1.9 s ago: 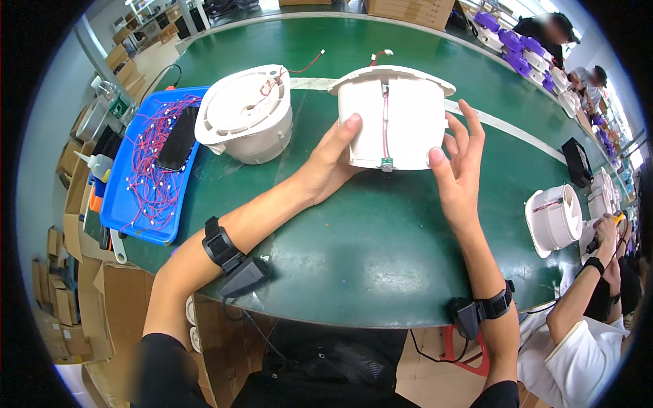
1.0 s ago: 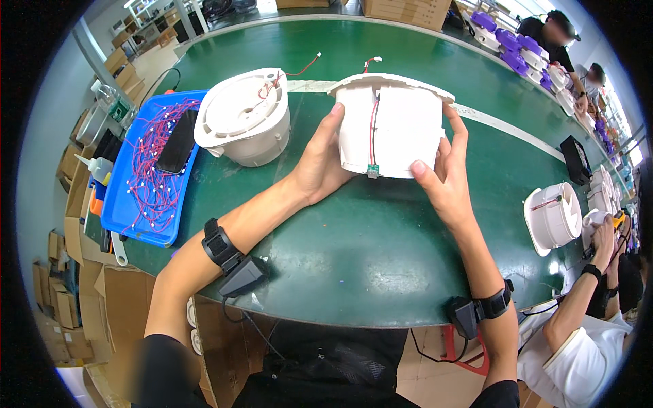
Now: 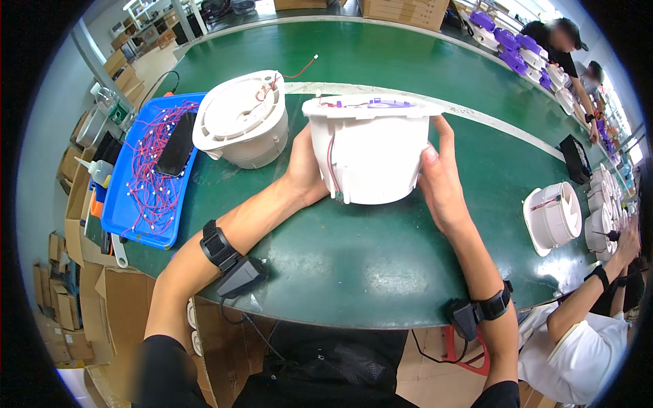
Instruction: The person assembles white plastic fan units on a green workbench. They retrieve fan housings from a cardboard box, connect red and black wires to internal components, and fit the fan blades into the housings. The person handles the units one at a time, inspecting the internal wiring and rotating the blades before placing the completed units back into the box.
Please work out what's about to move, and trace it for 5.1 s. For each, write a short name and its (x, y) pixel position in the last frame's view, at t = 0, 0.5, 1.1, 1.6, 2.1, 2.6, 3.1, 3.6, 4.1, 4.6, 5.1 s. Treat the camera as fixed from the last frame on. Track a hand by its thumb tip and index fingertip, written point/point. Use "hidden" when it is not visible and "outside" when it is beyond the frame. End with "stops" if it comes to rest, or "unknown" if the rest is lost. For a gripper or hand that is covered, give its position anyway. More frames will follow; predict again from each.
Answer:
white fan housing with purple insert: (370, 149) (386, 150) (415, 137) (389, 142) (393, 151) (398, 160) (401, 130) (383, 117) (380, 116) (400, 144) (410, 126)
left hand: (327, 112)/(367, 113) (332, 114)/(358, 120) (356, 133)/(362, 115) (355, 133)/(366, 121) (354, 137)/(371, 124) (357, 140)/(374, 127) (383, 155)/(365, 113) (320, 100)/(376, 113) (311, 98)/(372, 111) (386, 169)/(358, 103) (383, 163)/(356, 109)
right hand: (425, 147)/(427, 114) (448, 131)/(407, 125) (471, 134)/(440, 121) (427, 145)/(444, 110) (429, 147)/(453, 107) (449, 139)/(435, 119) (449, 132)/(448, 112) (440, 132)/(438, 110) (434, 141)/(440, 111) (464, 133)/(435, 118) (452, 134)/(456, 104)

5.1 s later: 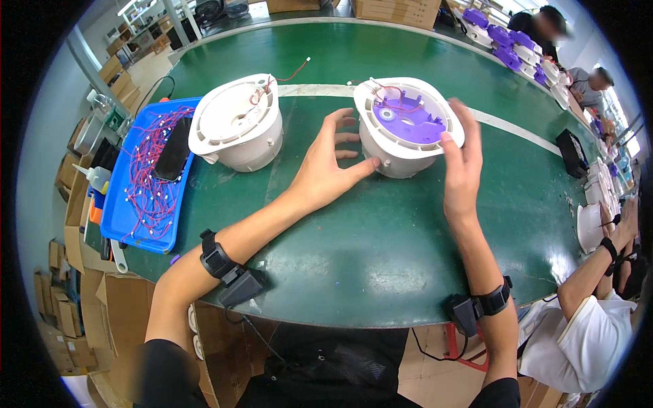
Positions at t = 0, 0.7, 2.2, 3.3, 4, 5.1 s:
white fan housing with purple insert: (405, 125) (421, 113) (443, 123) (486, 125) stops
white fan housing with red wires: (238, 122) (238, 122) (238, 122) (256, 128) (331, 92) (384, 138)
left hand: (379, 163)/(352, 110) (356, 141)/(348, 103) (365, 173)/(375, 135) (274, 108)/(290, 75) (277, 51)/(283, 40) (367, 141)/(361, 103)
right hand: (447, 132)/(451, 102) (455, 121)/(445, 116) (428, 154)/(422, 116) (423, 154)/(412, 150) (401, 181)/(404, 123) (447, 138)/(425, 113)

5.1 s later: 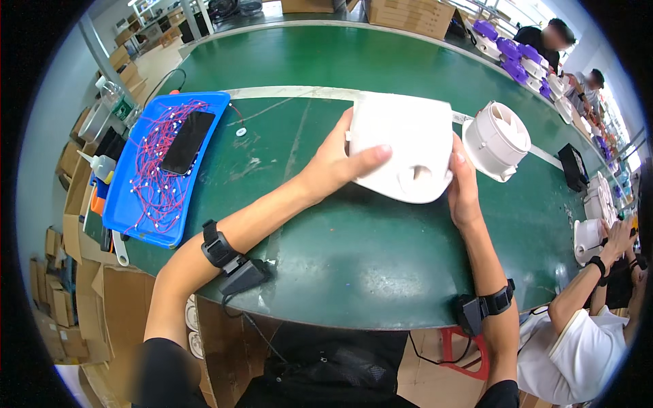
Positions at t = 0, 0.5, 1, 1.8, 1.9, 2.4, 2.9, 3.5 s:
white fan housing with red wires: (401, 146) (420, 146) (424, 149) (440, 161) (438, 162) (427, 163) (424, 144) (411, 144)
left hand: (387, 148)/(378, 110) (388, 146)/(382, 125) (364, 126)/(387, 129) (395, 162)/(394, 133) (398, 176)/(393, 133) (404, 189)/(389, 128) (386, 142)/(373, 122) (355, 122)/(384, 123)
right hand: (460, 150)/(438, 123) (484, 139)/(448, 122) (483, 138)/(450, 124) (491, 143)/(460, 127) (493, 141)/(462, 122) (489, 148)/(469, 115) (463, 157)/(487, 113) (423, 181)/(467, 118)

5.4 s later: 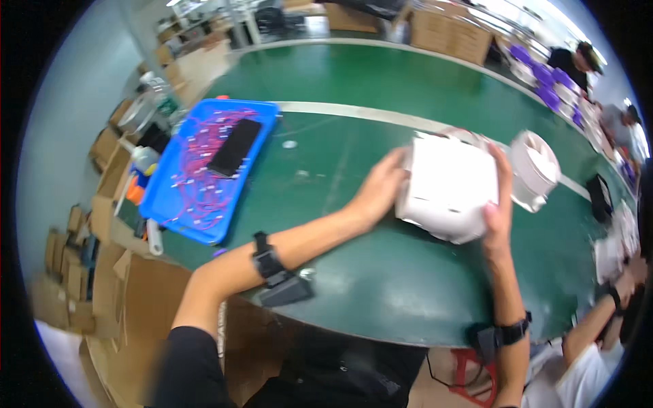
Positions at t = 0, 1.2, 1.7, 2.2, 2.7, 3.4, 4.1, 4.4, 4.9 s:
white fan housing with red wires: (447, 188) (448, 184) (459, 173) (443, 170) (444, 174) (475, 177) (454, 196) (461, 192) (466, 182)
left hand: (403, 175)/(410, 151) (394, 146)/(410, 146) (395, 171)/(397, 171) (398, 169)/(409, 164) (393, 171)/(413, 159) (407, 166)/(411, 159) (425, 182)/(433, 156) (424, 166)/(434, 168) (431, 190)/(432, 146)
right hand: (488, 203)/(489, 146) (489, 186)/(479, 157) (516, 173)/(491, 156) (489, 174)/(474, 157) (496, 173)/(480, 155) (504, 176)/(507, 158) (484, 205)/(481, 178) (519, 178)/(490, 169) (513, 174)/(487, 160)

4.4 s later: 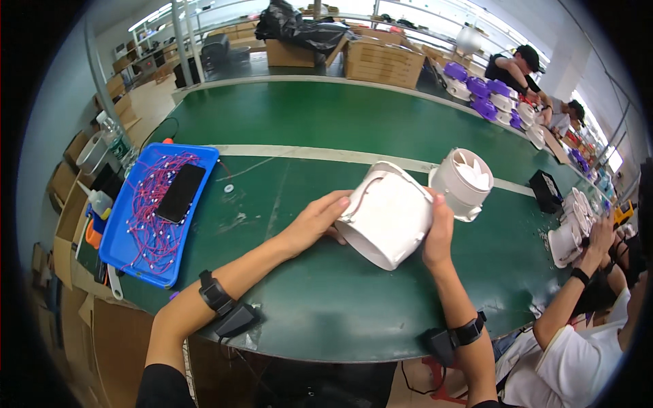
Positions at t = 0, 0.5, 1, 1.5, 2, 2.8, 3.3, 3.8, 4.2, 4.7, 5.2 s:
white fan housing with red wires: (385, 215) (388, 206) (372, 230) (355, 192) (378, 195) (369, 211) (362, 222) (367, 221) (368, 230) (372, 218) (423, 228)
left hand: (345, 198)/(358, 197) (352, 220)/(351, 178) (359, 276)/(349, 177) (336, 210)/(314, 166) (338, 221)/(320, 165) (345, 242)/(348, 176) (342, 216)/(338, 169) (329, 201)/(343, 174) (319, 191)/(336, 180) (315, 187)/(325, 174) (348, 257)/(368, 218)
right hand: (440, 193)/(412, 189) (437, 188)/(410, 180) (409, 198)/(388, 195) (395, 217)/(408, 174) (369, 240)/(413, 165) (380, 253)/(404, 171) (380, 240)/(389, 181) (369, 252)/(392, 176) (384, 246)/(389, 175) (380, 224)/(398, 201) (398, 219)/(403, 207)

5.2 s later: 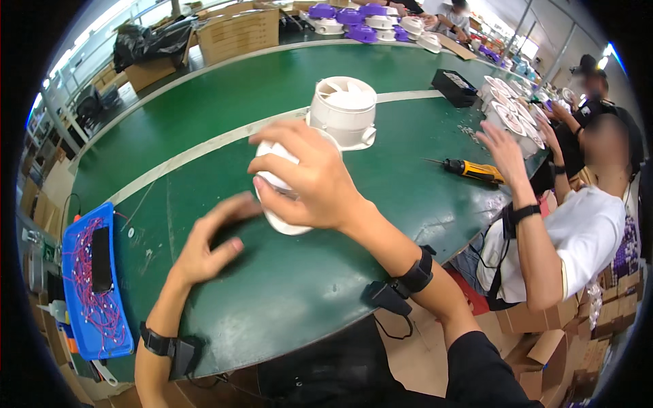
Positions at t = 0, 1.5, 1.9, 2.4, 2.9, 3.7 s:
white fan housing with red wires: (287, 184) (371, 174) (371, 174) hidden hidden hidden
left hand: (242, 246)/(248, 196) (251, 224)/(258, 219) (207, 387)/(211, 379) outside outside (272, 407)/outside
right hand: (264, 185)/(262, 171) (250, 169)/(251, 177) (250, 173)/(252, 179) (285, 133)/(280, 136) (292, 122)/(289, 124) (286, 125)/(285, 125)

